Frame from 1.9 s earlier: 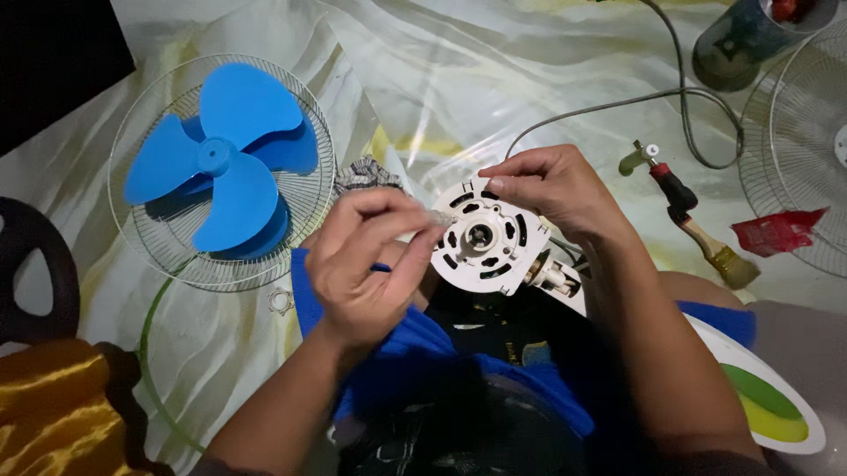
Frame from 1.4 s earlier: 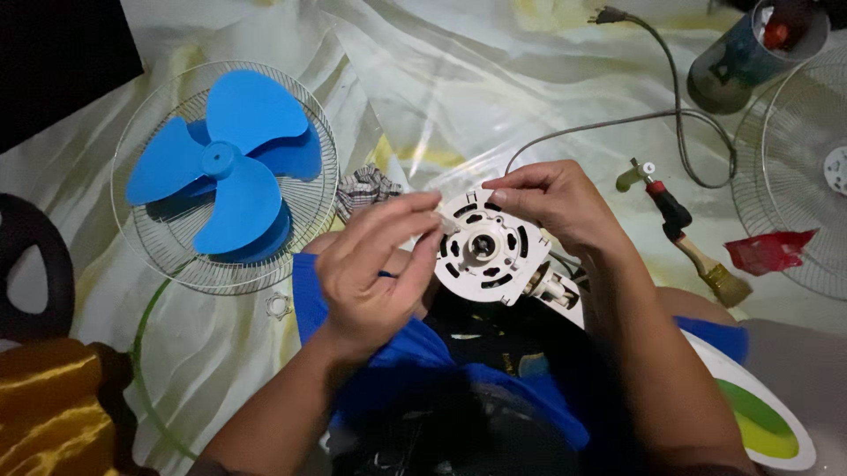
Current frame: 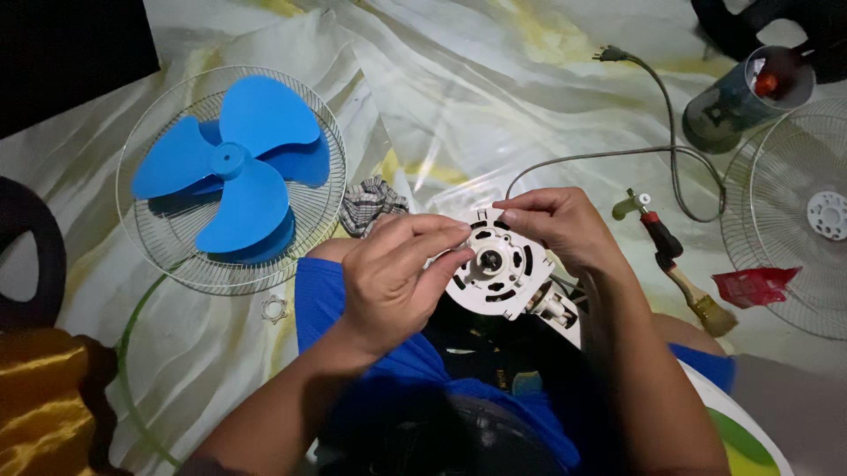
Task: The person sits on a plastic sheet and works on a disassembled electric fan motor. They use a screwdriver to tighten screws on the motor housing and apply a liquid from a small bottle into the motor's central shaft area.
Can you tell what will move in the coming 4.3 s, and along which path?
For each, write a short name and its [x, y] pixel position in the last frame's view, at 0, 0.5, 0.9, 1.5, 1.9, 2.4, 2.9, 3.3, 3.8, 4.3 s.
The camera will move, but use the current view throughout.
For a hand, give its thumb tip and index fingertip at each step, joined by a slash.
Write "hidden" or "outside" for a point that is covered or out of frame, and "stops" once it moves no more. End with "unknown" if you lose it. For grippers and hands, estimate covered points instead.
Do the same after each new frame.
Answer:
screwdriver with clear and yellow handle: [450, 251] [457, 257] [435, 249] hidden hidden hidden [336, 294] [390, 203] [391, 205] hidden
left hand: [468, 254]/[464, 229] [472, 260]/[469, 235] [469, 246]/[463, 214] [437, 308]/[475, 282] [422, 313]/[458, 287] [354, 314]/[367, 283] [350, 292]/[348, 270] [378, 162]/[387, 150] [405, 169]/[424, 149] [540, 189]/[547, 161]
right hand: [505, 217]/[496, 209] [507, 218]/[498, 211] [510, 217]/[501, 210] [512, 223]/[503, 214] [511, 227]/[502, 220] [509, 232]/[499, 220] [553, 180]/[532, 191] [630, 154]/[577, 159] [636, 163]/[587, 162] [634, 123]/[537, 126]

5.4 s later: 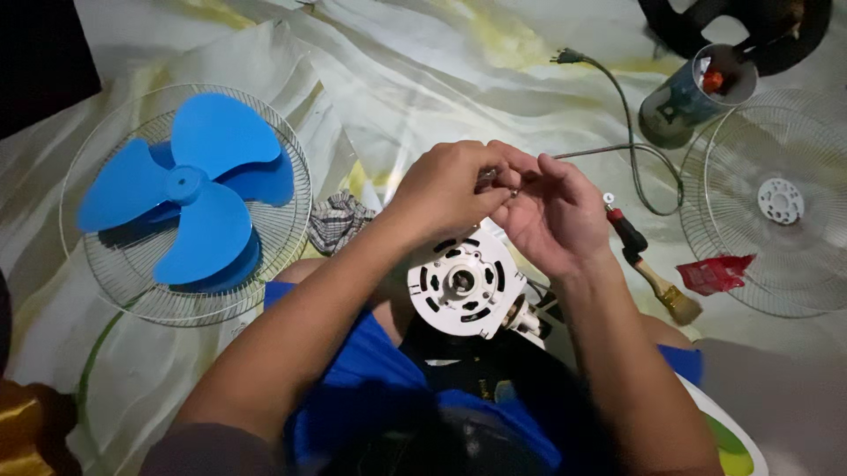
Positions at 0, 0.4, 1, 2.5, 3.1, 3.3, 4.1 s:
screwdriver with clear and yellow handle: [484, 178] [473, 159] [419, 213] [380, 230] [394, 215] [393, 207] [361, 187]
small metal screw: [512, 192] [522, 176] [509, 168] hidden [463, 233] [462, 231] hidden
left hand: [506, 195]/[506, 176] [505, 172]/[500, 164] [497, 146]/[499, 164] [384, 182]/[390, 179] [385, 163]/[393, 160] [383, 158]/[392, 156] [342, 168]/[346, 155]
right hand: [546, 158]/[490, 153] [536, 162]/[512, 158] [520, 177]/[516, 169] [486, 236]/[486, 232] [471, 237]/[473, 230] [470, 237]/[474, 231] [537, 191]/[543, 185]

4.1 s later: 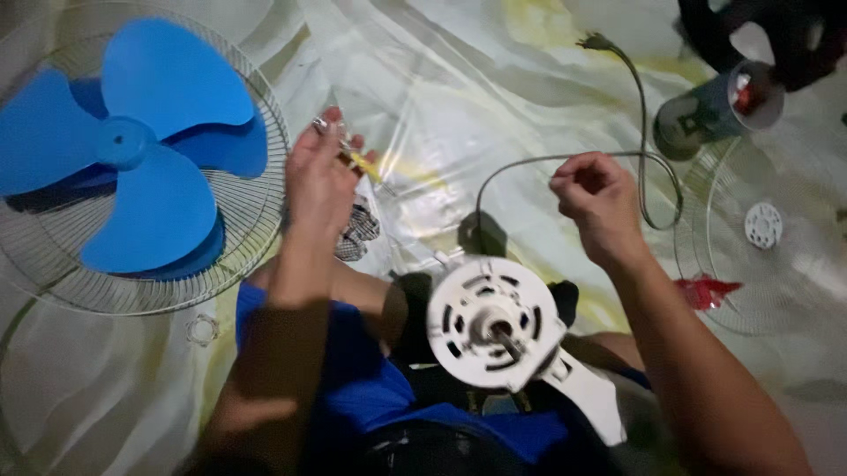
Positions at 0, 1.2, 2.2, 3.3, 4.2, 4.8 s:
screwdriver with clear and yellow handle: [352, 153] [432, 233] [438, 236] [455, 238] [456, 235] [462, 238]
left hand: [330, 128]/[335, 111] [403, 215]/[410, 179] [412, 217]/[420, 183] [435, 222]/[440, 185] [441, 221]/[441, 183] [455, 227]/[452, 186]
right hand: [557, 183]/[564, 177] [516, 295]/[515, 284] [505, 299]/[506, 285] [529, 276]/[516, 271] [625, 218]/[548, 209] [576, 231]/[548, 228]

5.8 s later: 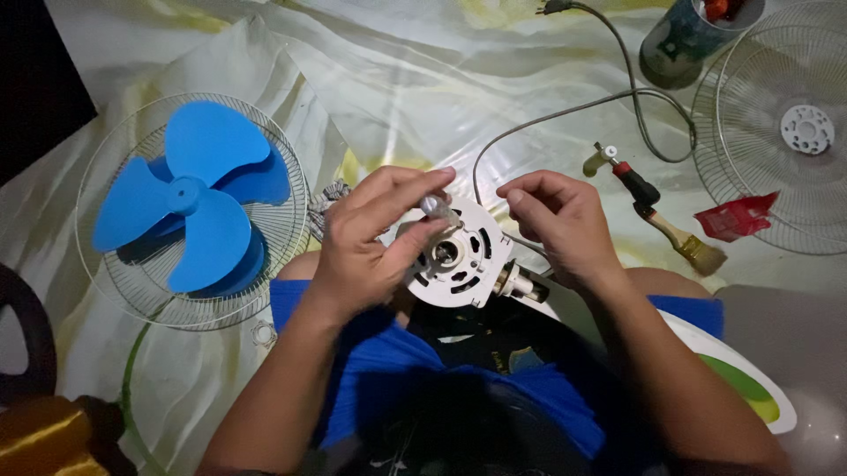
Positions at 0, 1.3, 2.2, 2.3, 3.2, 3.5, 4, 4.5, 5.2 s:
screwdriver with clear and yellow handle: [438, 210] [446, 217] [447, 218] [448, 220] [448, 218] [445, 217] [449, 220] stops
left hand: [440, 226]/[447, 174] [436, 226]/[432, 201] [438, 227]/[437, 203] [445, 236]/[439, 207] [439, 226]/[432, 203] [435, 225]/[434, 205] [444, 226]/[438, 210] [446, 227]/[435, 201] [452, 233]/[444, 210]
right hand: [512, 197]/[502, 194] [508, 209]/[500, 205] [493, 224]/[489, 213] stops

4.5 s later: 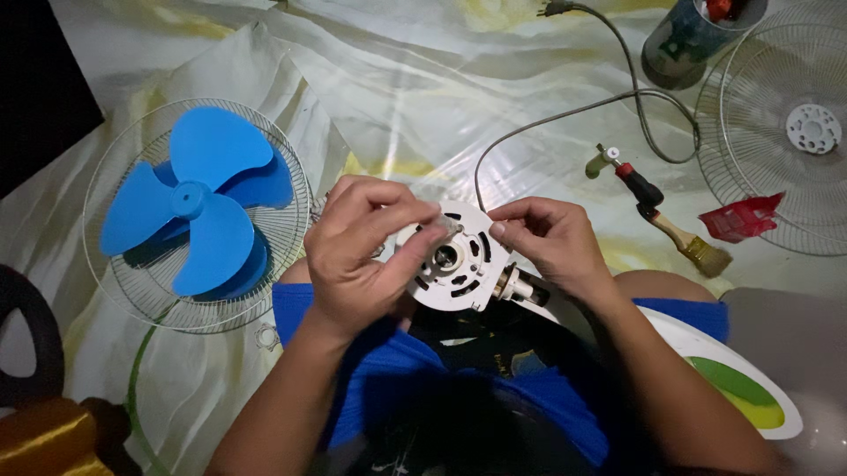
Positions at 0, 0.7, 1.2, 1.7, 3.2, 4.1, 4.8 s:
left hand: [443, 232]/[430, 206] [448, 238]/[439, 215] [450, 237]/[439, 213] [445, 240]/[447, 217] [447, 238]/[439, 221] [439, 233]/[436, 215] [441, 240]/[441, 220]

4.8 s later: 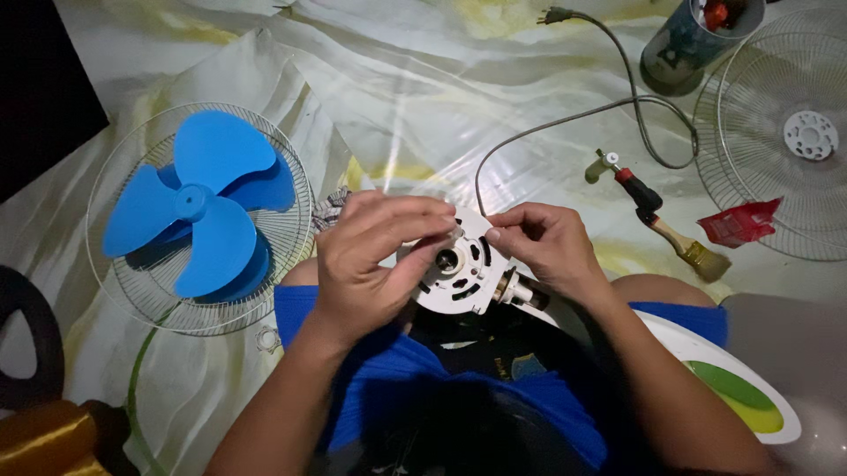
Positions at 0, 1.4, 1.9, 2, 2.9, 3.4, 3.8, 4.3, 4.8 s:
screwdriver with clear and yellow handle: [453, 231] [443, 234] [439, 236] [443, 236] [446, 243] [354, 183] [376, 174] [397, 164] [414, 156]
small metal screw: hidden hidden hidden hidden hidden hidden [493, 179] [453, 132] [412, 84]
left hand: [444, 242]/[444, 221] [454, 253]/[448, 218] [448, 252]/[449, 221] [451, 253]/[450, 224] [453, 256]/[449, 231] [341, 159]/[340, 123] [462, 191]/[461, 166] [469, 148]/[474, 137] [398, 89]/[411, 86]
right hand: [493, 234]/[489, 228] [499, 235]/[497, 228] [500, 236]/[499, 230] [500, 234]/[498, 230] [500, 235]/[498, 232] [574, 152]/[519, 181] [564, 106]/[467, 130] [540, 95]/[464, 109] [415, 167]/[437, 138]

